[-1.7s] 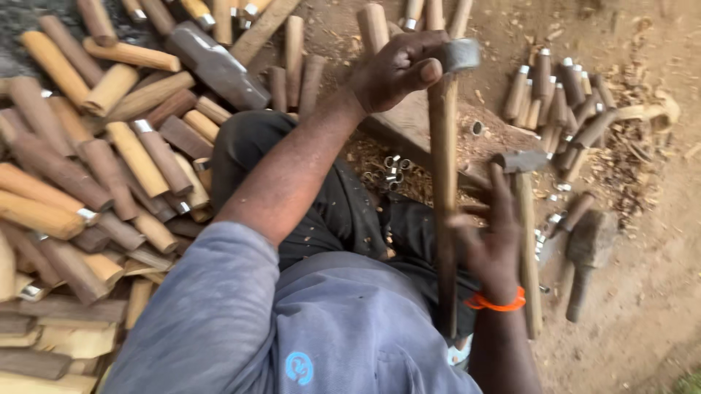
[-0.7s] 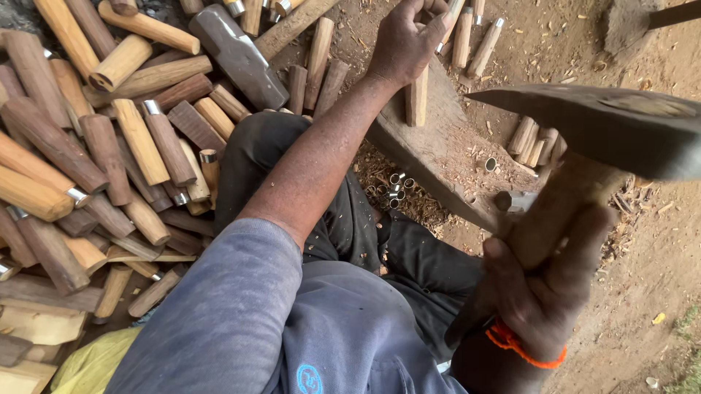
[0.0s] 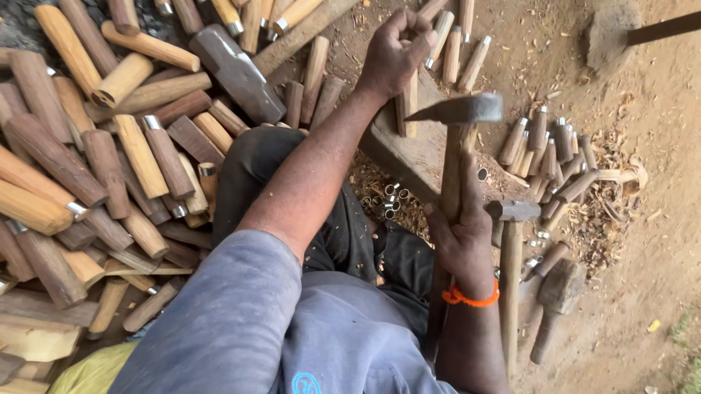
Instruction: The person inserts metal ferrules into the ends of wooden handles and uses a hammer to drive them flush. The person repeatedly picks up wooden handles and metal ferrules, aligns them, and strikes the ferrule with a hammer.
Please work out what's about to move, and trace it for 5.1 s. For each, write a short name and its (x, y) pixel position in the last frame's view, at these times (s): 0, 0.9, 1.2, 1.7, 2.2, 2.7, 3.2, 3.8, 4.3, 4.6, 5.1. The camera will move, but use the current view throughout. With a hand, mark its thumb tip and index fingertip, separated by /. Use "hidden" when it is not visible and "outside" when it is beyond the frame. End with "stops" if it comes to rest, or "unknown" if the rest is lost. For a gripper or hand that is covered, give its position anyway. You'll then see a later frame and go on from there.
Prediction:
adze with steel blade and wooden shaft: (456, 170) (544, 190) (456, 169) (628, 240) (623, 234) (502, 183) (488, 167) (461, 159) (470, 170) (614, 221) (485, 174)
left hand: (433, 34)/(427, 30) (440, 27)/(428, 24) (444, 23)/(427, 20) (438, 27)/(427, 17) (438, 33)/(427, 19) (441, 17)/(427, 11) (442, 27)/(431, 14) (444, 9)/(425, 2) (440, 22)/(429, 16) (437, 25)/(427, 11) (439, 2)/(423, 2)
right hand: (439, 211)/(476, 155) (478, 229)/(552, 179) (449, 219)/(488, 169) (466, 243)/(523, 192) (476, 233)/(533, 193) (458, 230)/(517, 176) (459, 220)/(510, 173) (434, 212)/(479, 156) (451, 215)/(503, 164) (483, 244)/(558, 194) (457, 231)/(503, 182)

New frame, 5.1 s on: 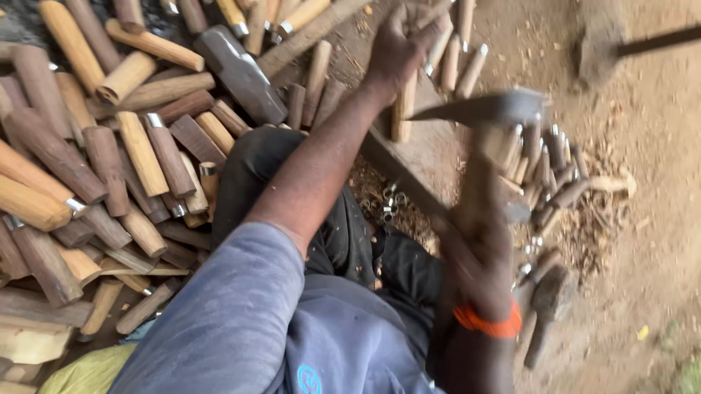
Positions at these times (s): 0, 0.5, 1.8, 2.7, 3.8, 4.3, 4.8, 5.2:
adze with steel blade and wooden shaft: (482, 175) (478, 168) (461, 168) (492, 191) (487, 236) (479, 207) (482, 202) (503, 187)
light brown wooden handle blank: (404, 96) (406, 94) (406, 95) (402, 102) (427, 13) (483, 50) (459, 98) (447, 106)
left hand: (438, 14)/(422, 14) (440, 33)/(427, 22) (438, 44)/(426, 25) (442, 34)/(422, 31) outside (503, 49)/(492, 46) (498, 66)/(493, 78) (481, 73)/(472, 82)
right hand: (455, 231)/(499, 183) (448, 222)/(496, 173) (429, 214)/(472, 159) (459, 232)/(500, 187) (460, 260)/(510, 222) (454, 234)/(500, 196) (459, 236)/(507, 187) (467, 231)/(522, 171)

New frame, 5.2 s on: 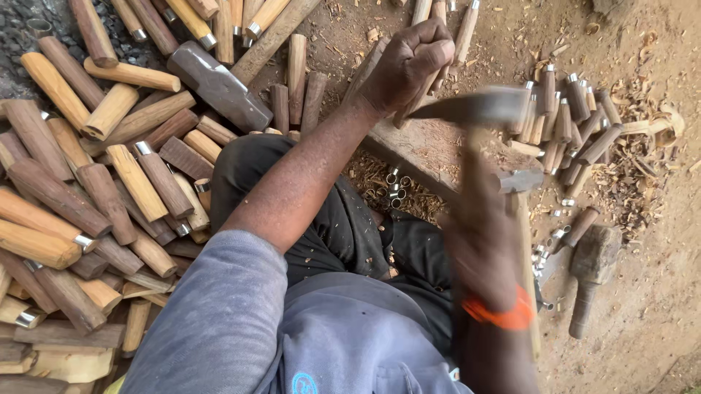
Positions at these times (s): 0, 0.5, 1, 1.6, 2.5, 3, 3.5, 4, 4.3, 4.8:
adze with steel blade and wooden shaft: (476, 175) (476, 174) (465, 169) (451, 182) (588, 205) (456, 189) (619, 230) (636, 224) (445, 174) (454, 184)
light brown wooden handle blank: (418, 90) (420, 92) (414, 91) (413, 93) (416, 89) (405, 85) (412, 92) (409, 92) (407, 94) (409, 101)
left hand: (446, 48)/(443, 58) (447, 48)/(444, 57) (450, 57)/(443, 65) (447, 53)/(443, 61) (434, 56)/(436, 63) (427, 31)/(440, 34) (436, 58)/(438, 63) (434, 59)/(433, 65) (438, 65)/(434, 66) (438, 55)/(438, 60)
right hand: (448, 225)/(490, 157) (447, 217)/(496, 154) (453, 213)/(482, 151) (439, 214)/(468, 155) (505, 240)/(553, 201) (442, 218)/(477, 168) (492, 261)/(487, 273) (467, 222)/(509, 158) (434, 211)/(464, 153) (437, 211)/(471, 155)

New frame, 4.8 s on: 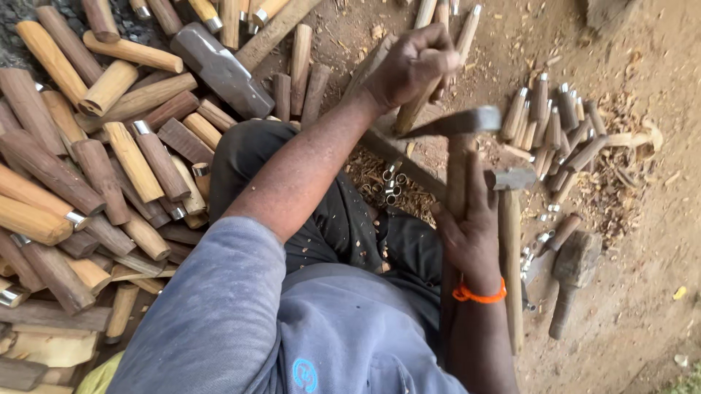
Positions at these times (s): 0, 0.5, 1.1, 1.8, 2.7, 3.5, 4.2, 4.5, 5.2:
adze with steel blade and wooden shaft: (459, 181) (645, 236) (635, 223) (450, 167) (487, 172) (518, 189) (623, 225) (523, 181) (507, 186)
right hand: (440, 207)/(478, 152) (518, 239)/(574, 201) (514, 218)/(547, 171) (458, 209)/(474, 153) (466, 207)/(506, 153) (477, 210)/(522, 146) (511, 223)/(568, 178) (479, 215)/(523, 165) (475, 221)/(526, 168)

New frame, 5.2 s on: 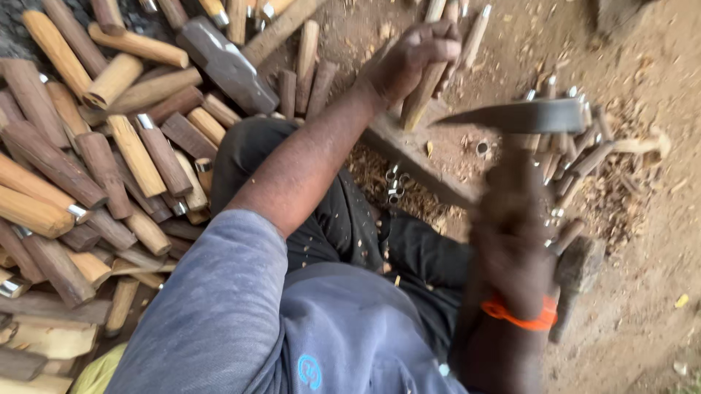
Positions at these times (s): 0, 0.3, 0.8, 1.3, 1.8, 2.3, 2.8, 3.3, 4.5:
adze with steel blade and wooden shaft: (513, 184) (514, 182) (495, 172) (479, 184) (527, 194) (540, 187) (472, 203) (485, 190) (600, 212)
left hand: (455, 44)/(458, 50) (450, 53)/(450, 58) (444, 45)/(445, 53) (465, 49)/(462, 39) (463, 56)/(460, 61) (458, 49)/(455, 56) (467, 63)/(466, 30) (468, 50)/(463, 54) (471, 57)/(460, 53)
right hand: (479, 218)/(532, 165) (457, 210)/(498, 147) (464, 203)/(514, 121) (455, 202)/(503, 152) (478, 221)/(555, 158) (478, 220)/(544, 168) (453, 222)/(497, 174) (463, 220)/(510, 162) (527, 231)/(638, 189)

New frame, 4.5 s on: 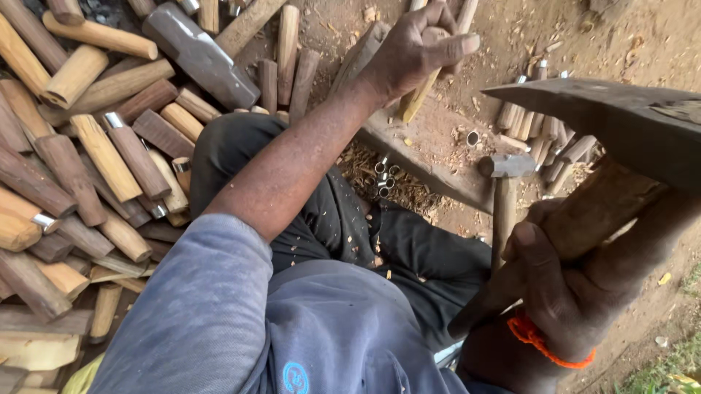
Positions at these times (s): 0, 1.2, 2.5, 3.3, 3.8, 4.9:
adze with steel blade and wooden shaft: (597, 208) (467, 161) (515, 179) (539, 185) (546, 187) (494, 175)
left hand: (465, 43)/(454, 39) (463, 51)/(454, 45) (460, 48)/(453, 46) (452, 35)/(454, 46) (452, 46)/(447, 50) (460, 54)/(449, 55)
right hand: (521, 227)/(637, 185) (450, 196)/(493, 123) (462, 194)/(529, 122) (491, 211)/(565, 160) (489, 218)/(569, 159) (455, 204)/(520, 135)

